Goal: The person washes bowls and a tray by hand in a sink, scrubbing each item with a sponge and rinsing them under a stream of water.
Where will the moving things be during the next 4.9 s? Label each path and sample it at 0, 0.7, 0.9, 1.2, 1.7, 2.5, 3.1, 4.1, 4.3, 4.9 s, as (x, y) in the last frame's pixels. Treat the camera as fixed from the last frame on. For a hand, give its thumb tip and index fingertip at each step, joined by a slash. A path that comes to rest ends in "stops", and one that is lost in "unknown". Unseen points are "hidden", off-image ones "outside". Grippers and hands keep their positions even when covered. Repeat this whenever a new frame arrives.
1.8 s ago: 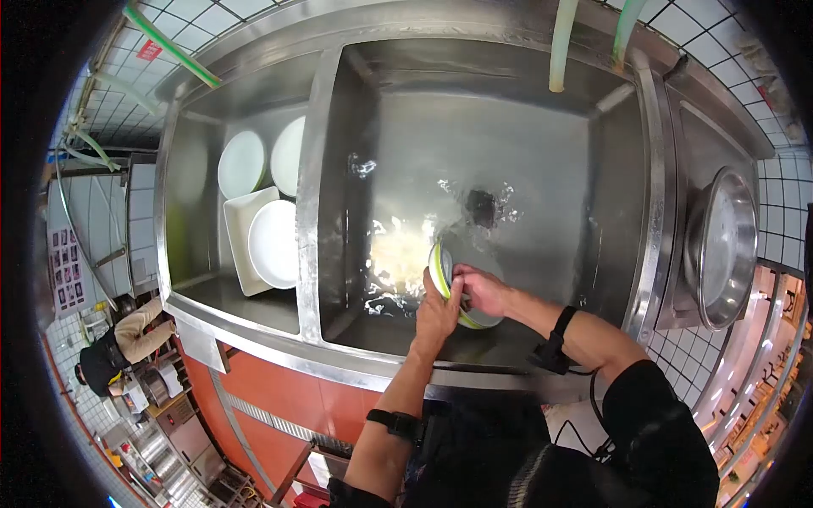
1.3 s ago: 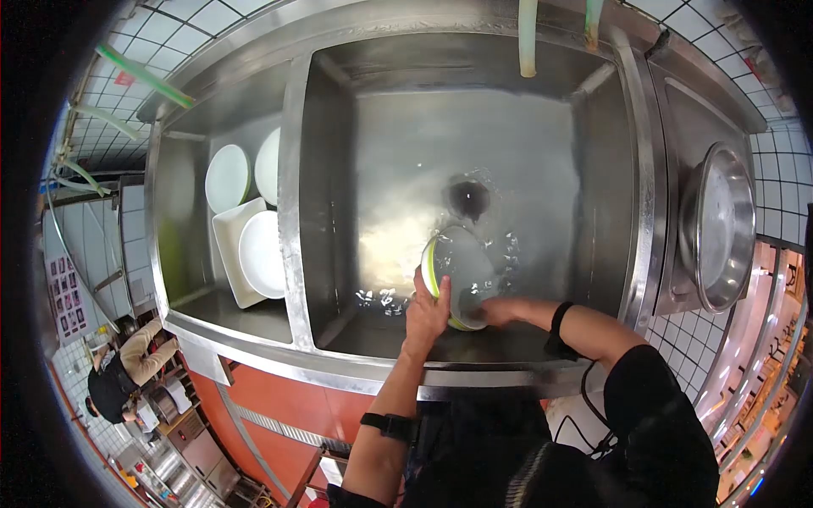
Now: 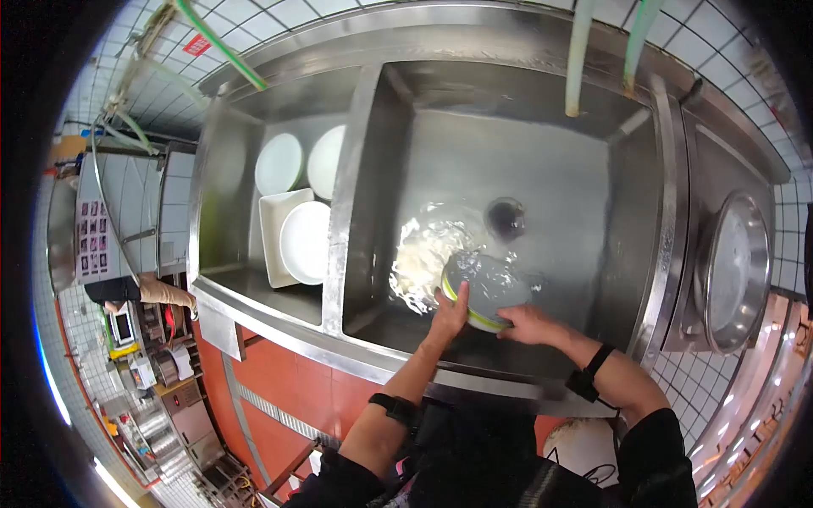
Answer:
white bowl with green rim: (484, 291) (500, 278) (491, 265) (473, 273) (471, 265) (475, 262) (480, 271) (468, 276) (468, 273) (477, 271)
gray-green scouring sponge: (503, 323) (521, 242) (502, 253) (477, 227) (483, 246) (491, 276) (440, 237) (477, 224) (499, 252) (495, 250)
left hand: (459, 304)/(454, 279) (497, 286)/(476, 290) (479, 264)/(472, 272) (455, 254)/(459, 262) (434, 251)/(445, 262) (448, 253)/(471, 255) (439, 258)/(471, 252) (455, 261)/(450, 264) (452, 259)/(450, 264) (475, 269)/(466, 271)
right hand: (500, 336)/(501, 320) (524, 262)/(525, 244) (496, 286)/(495, 262) (475, 251)/(476, 230) (503, 244)/(497, 258) (469, 303)/(484, 276) (456, 257)/(445, 242) (485, 249)/(475, 232) (501, 261)/(498, 248) (515, 259)/(505, 265)

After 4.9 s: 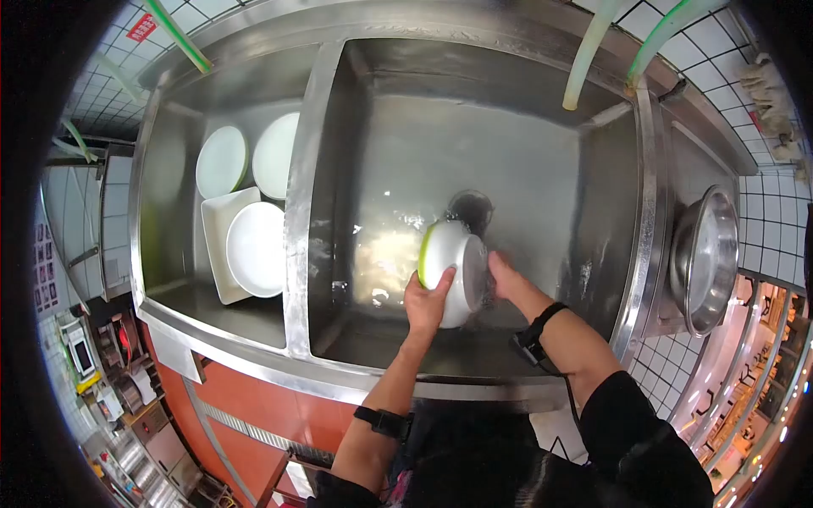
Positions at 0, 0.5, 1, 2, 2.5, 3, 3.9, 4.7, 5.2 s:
white bowl with green rim: (452, 272) (455, 274) (456, 273) (475, 281) (466, 295) (456, 284) (437, 278) (411, 293) (462, 327)
gray-green scouring sponge: (468, 247) (467, 247) (476, 312) (485, 270) (510, 276) (495, 316) (522, 339) (504, 362) (503, 361)
left hand: (451, 270)/(439, 272) (456, 270)/(446, 274) (436, 260)/(439, 268) (493, 310)/(476, 298) (485, 338)/(475, 321) (421, 311)/(408, 277) (426, 287)/(400, 251) (367, 279)/(358, 241) (420, 320)/(445, 280)
right hand: (485, 253)/(473, 259) (468, 270)/(472, 260) (475, 308)/(474, 308) (480, 290)/(487, 278) (505, 287)/(503, 278) (485, 309)/(485, 306) (518, 348)/(523, 326) (503, 371)/(514, 351) (501, 372)/(510, 355)

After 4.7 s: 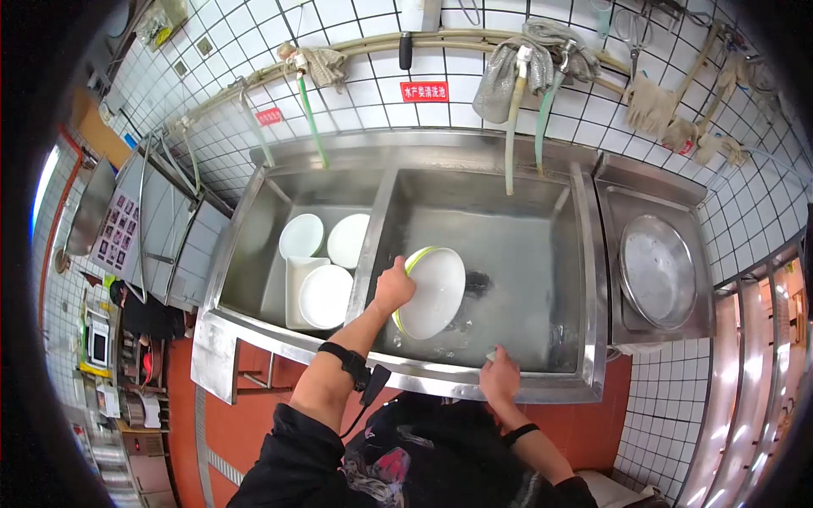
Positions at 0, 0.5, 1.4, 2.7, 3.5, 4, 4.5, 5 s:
white bowl with green rim: (428, 292) (454, 297) (423, 312) (217, 344) (251, 280) (268, 285) (281, 293) (287, 305)
gray-green scouring sponge: (492, 356) (491, 355) (487, 359) (440, 338) (342, 281) stops
left hand: (405, 278)/(402, 261) (430, 288)/(443, 266) (399, 334)/(397, 330) (210, 365)/(215, 361) (239, 284)/(233, 283) (252, 289)/(250, 284) (263, 300)/(265, 296) (269, 309)/(262, 312)
right hand: (491, 362)/(499, 348) (490, 363)/(497, 351) (487, 364)/(491, 352) (434, 332)/(441, 333) (342, 287)/(348, 278) stops

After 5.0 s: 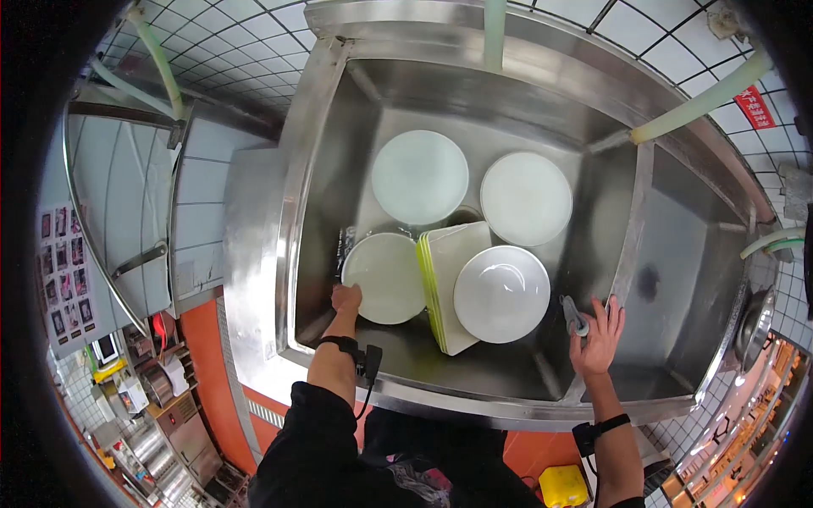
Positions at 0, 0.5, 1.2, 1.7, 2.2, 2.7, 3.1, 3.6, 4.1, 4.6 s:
white bowl with green rim: (385, 277) (382, 279) (382, 276) (408, 286) stops
white bowl with green rim: (502, 295) (502, 295) (502, 295) (502, 295) (518, 303) (532, 294) (539, 300) stops
left hand: (355, 287)/(339, 287) (357, 292)/(353, 297) (376, 283)/(371, 281) (489, 273)/(487, 247) (485, 286)/(485, 274) (507, 279)/(487, 271) (511, 286)/(491, 282) (488, 288)/(469, 273) (443, 289)/(431, 275) (437, 295)/(419, 276)

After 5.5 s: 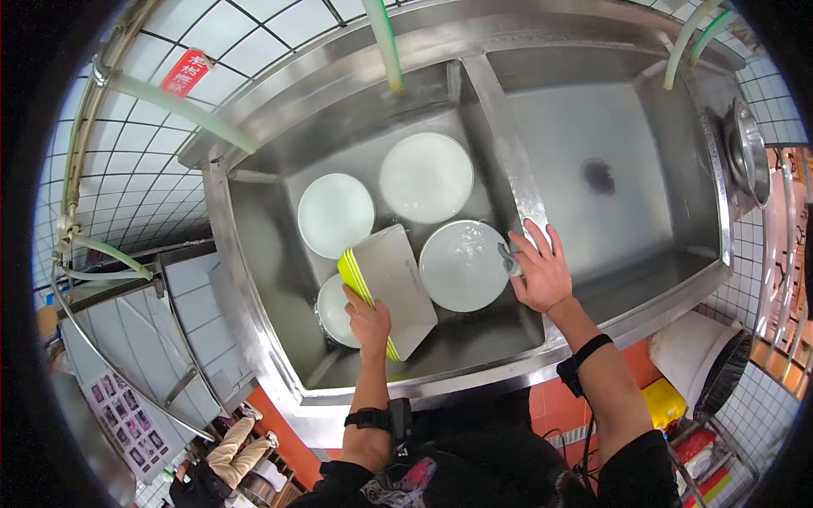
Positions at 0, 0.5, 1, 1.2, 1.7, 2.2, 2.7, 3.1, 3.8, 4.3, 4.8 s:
stack of white rectangular trays: (389, 291) (373, 294) (392, 253) (412, 221) (425, 194) (422, 193) (421, 205) (415, 224) (396, 249) (381, 244) (340, 245)
left hand: (374, 304)/(340, 288) (348, 303)/(319, 284) (362, 268)/(358, 254) (383, 236)/(381, 224) (395, 200)/(396, 197) (396, 212)/(381, 196) (401, 239)/(397, 233) (400, 257)/(401, 252) (383, 265)/(381, 267) (357, 261)/(356, 262) (320, 262)/(321, 262)

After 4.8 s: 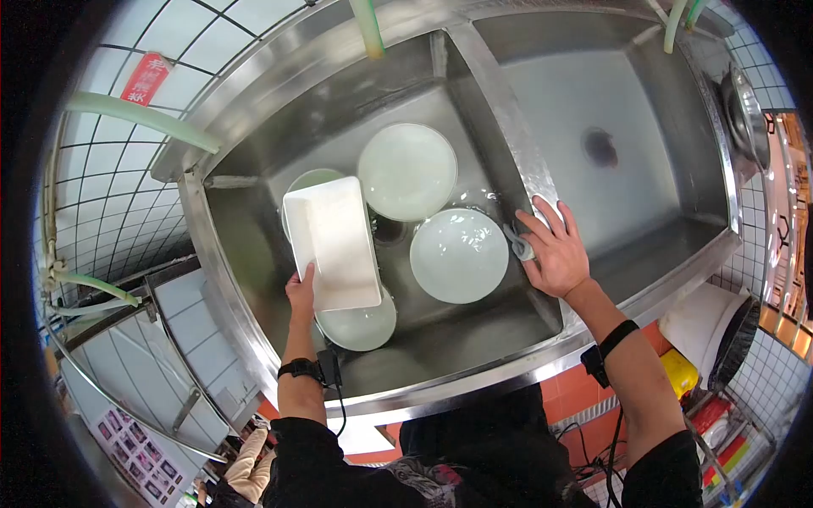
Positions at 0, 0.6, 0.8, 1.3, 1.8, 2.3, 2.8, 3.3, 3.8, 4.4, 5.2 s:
gray-green scouring sponge: (520, 245) (518, 246) (518, 245) (519, 245) (517, 247) (494, 269) (460, 264) (436, 255) (428, 299) (438, 242) (438, 315)
white bowl with green rim: (459, 255) (459, 255) (459, 256) (460, 259) (456, 275) (453, 275) (446, 279) (435, 282) (428, 279) (430, 279) (450, 286)
left hand: (311, 264)/(313, 265) (426, 281)/(415, 262) (432, 258)/(409, 248) (420, 272)/(417, 270) (426, 297)/(422, 292) (419, 273)/(415, 280) (423, 283)/(416, 289) (412, 286)/(407, 288) (397, 284)/(401, 291) (403, 284)/(402, 291) (405, 287)/(433, 292)
right hand: (529, 258)/(526, 239) (528, 258)/(526, 240) (528, 258)/(526, 239) (528, 256)/(525, 238) (527, 258)/(522, 237) (510, 269)/(500, 257) (479, 288)/(464, 278) (425, 278)/(421, 248) (442, 315)/(424, 309) (458, 268)/(437, 249) (448, 331)/(444, 315)

